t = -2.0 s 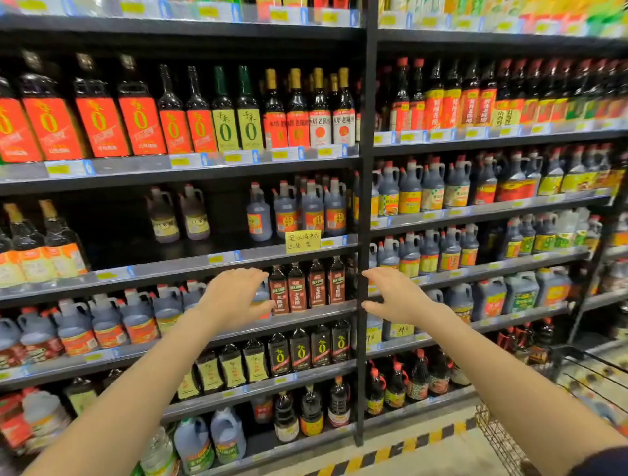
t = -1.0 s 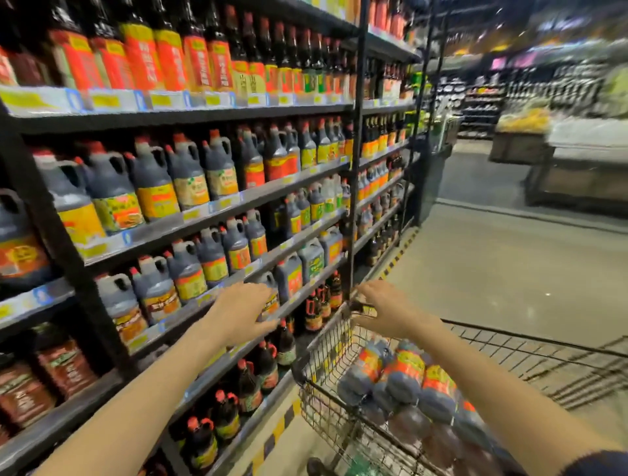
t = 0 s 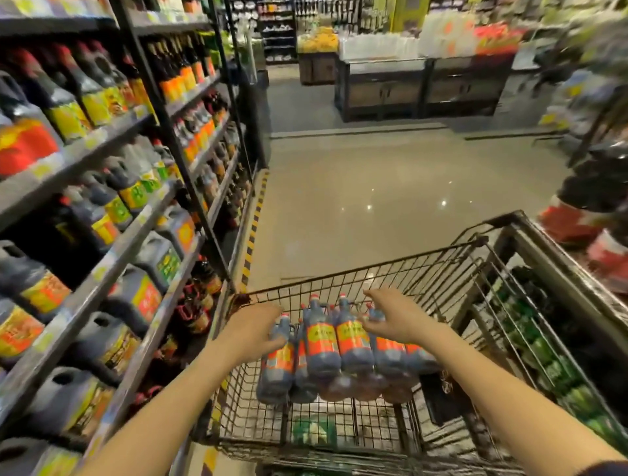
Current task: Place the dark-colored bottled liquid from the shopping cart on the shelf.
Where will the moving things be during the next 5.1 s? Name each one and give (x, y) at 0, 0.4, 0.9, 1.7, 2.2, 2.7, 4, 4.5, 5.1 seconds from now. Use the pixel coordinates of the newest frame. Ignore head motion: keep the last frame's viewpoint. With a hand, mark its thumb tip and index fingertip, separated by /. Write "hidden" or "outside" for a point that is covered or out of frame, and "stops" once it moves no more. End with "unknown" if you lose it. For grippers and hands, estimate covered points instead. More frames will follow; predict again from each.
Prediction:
dark vinegar jug with yellow-orange label: (321, 342) (321, 342) (321, 342) (318, 340) (305, 336) (303, 332) (271, 317) (55, 400) hidden
dark vinegar jug with yellow-orange label: (353, 339) (353, 339) (353, 339) (352, 337) (354, 344) (352, 343) (332, 293) (188, 300) hidden
left hand: (294, 327)/(281, 311) (320, 340)/(304, 318) (339, 349)/(321, 334) (335, 346)/(317, 347) (316, 330)/(304, 345) (313, 325)/(305, 344) (297, 335)/(274, 322) (140, 415)/(54, 413) unknown
right hand: (360, 318)/(363, 290) (369, 322)/(368, 293) (365, 339)/(364, 315) (361, 348)/(361, 324) (350, 353)/(362, 334) (343, 353)/(351, 341) (331, 315)/(332, 298) (199, 362)/(188, 315) unknown

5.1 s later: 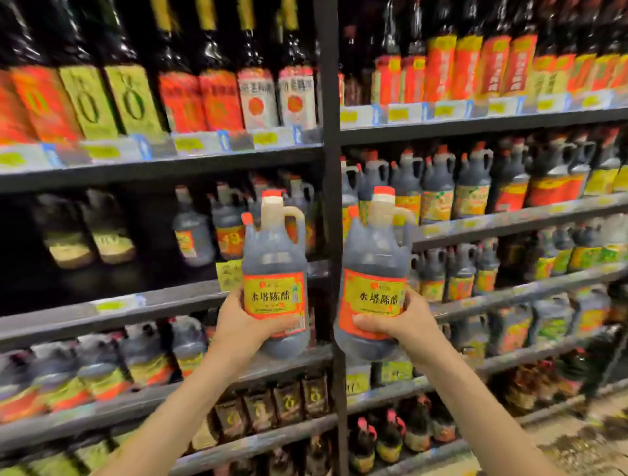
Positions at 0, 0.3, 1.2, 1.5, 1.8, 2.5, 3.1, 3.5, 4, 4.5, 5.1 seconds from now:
dark vinegar jug with yellow-orange label: (275, 283) (214, 273) (237, 220) (254, 212) (269, 209) (303, 218) (307, 231) (305, 230) (290, 216) stops
dark vinegar jug with yellow-orange label: (374, 282) (320, 268) (316, 226) (323, 221) (327, 221) (344, 227) (346, 229) (346, 228) (321, 231) (268, 231) (249, 209)
left hand: (294, 324)/(269, 292) (242, 314)/(211, 280) (263, 251)/(228, 223) (282, 240)/(245, 213) (289, 240)/(257, 210) (315, 246)/(288, 222) (323, 257)/(301, 248) (320, 256)/(293, 240) (305, 238)/(298, 205) (276, 244)/(271, 213) (259, 224)/(247, 190)
right hand: (347, 333)/(365, 294) (300, 314)/(319, 278) (304, 266)/(315, 236) (312, 259)/(321, 232) (313, 257)/(325, 233) (325, 261)/(344, 234) (329, 264)/(347, 238) (330, 264)/(344, 239) (307, 270)/(319, 244) (265, 274)/(275, 238) (247, 242)/(268, 213)

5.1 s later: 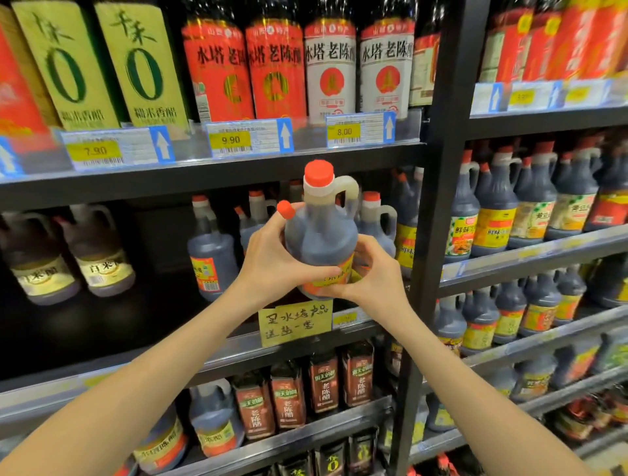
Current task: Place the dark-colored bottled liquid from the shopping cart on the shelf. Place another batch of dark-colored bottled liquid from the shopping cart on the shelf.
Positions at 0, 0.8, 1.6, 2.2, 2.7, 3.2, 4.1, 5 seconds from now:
dark vinegar jug with yellow-orange label: (322, 238) (315, 260) (319, 267) (324, 265) (324, 263) (324, 261) (324, 261) hidden
left hand: (344, 265)/(313, 208) (325, 277)/(302, 241) (323, 260)/(303, 243) (325, 262)/(303, 243) (324, 266)/(306, 245) (302, 308)/(288, 268) outside outside
right hand: (314, 286)/(340, 239) (308, 296)/(324, 261) (292, 304)/(339, 273) (305, 299)/(337, 278) (310, 296)/(337, 280) (343, 328)/(352, 290) outside unknown

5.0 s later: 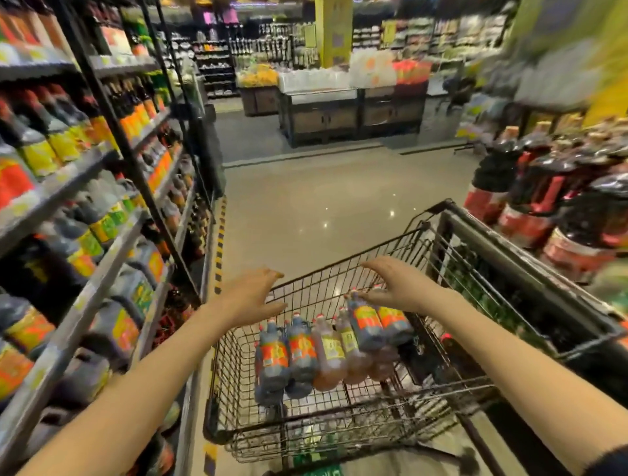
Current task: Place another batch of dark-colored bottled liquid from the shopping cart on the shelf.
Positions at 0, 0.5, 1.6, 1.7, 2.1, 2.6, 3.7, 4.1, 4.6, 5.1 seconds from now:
dark vinegar jug with yellow-orange label: (366, 324) (366, 324) (365, 318) (365, 318) (364, 318) (353, 319) (351, 305) (338, 291) (271, 299) outside
dark vinegar jug with yellow-orange label: (392, 322) (392, 322) (389, 311) (390, 312) (389, 319) (388, 322) (386, 311) (379, 281) (325, 262) (133, 380)
left hand: (291, 300)/(286, 267) (353, 290)/(343, 268) (386, 325)/(366, 328) (385, 324)/(367, 327) (376, 321)/(363, 324) (360, 310)/(353, 331) (360, 305)/(351, 309) (359, 292)/(339, 298) (311, 306)/(276, 310) outside
right hand: (359, 292)/(359, 256) (414, 287)/(408, 262) (397, 310)/(399, 303) (397, 309)/(402, 305) (395, 319)/(402, 314) (384, 322)/(400, 319) (380, 304)/(384, 316) (385, 286)/(376, 292) (343, 287)/(329, 277) (182, 468)/(146, 427)

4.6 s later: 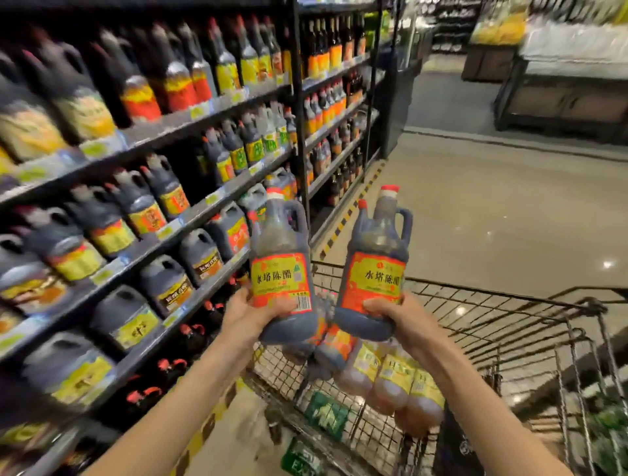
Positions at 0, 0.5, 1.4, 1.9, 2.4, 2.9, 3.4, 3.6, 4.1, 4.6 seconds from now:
dark vinegar jug with yellow-orange label: (282, 275) outside hidden hidden outside outside outside outside outside outside
dark vinegar jug with yellow-orange label: (374, 272) (76, 279) hidden outside outside outside outside outside outside outside
left hand: (294, 307)/(281, 287) outside unknown
right hand: (356, 311)/(358, 290) (52, 356)/(78, 309) unknown

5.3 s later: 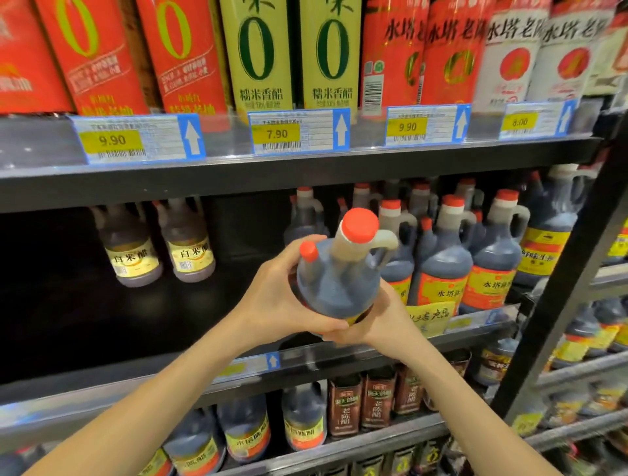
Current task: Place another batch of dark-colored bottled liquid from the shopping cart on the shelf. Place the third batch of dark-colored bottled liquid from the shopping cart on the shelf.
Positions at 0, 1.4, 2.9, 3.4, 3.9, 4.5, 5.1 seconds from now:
dark vinegar jug with yellow-orange label: (339, 275) (328, 283) (330, 279) (344, 298) hidden hidden hidden
left hand: (352, 321)/(335, 233) (334, 279)/(323, 254) (321, 308)/(309, 261) (454, 447)/(432, 367) outside outside outside
right hand: (324, 332)/(335, 274) (314, 333)/(353, 289) (332, 330)/(350, 288) (543, 469)/(532, 385) unknown

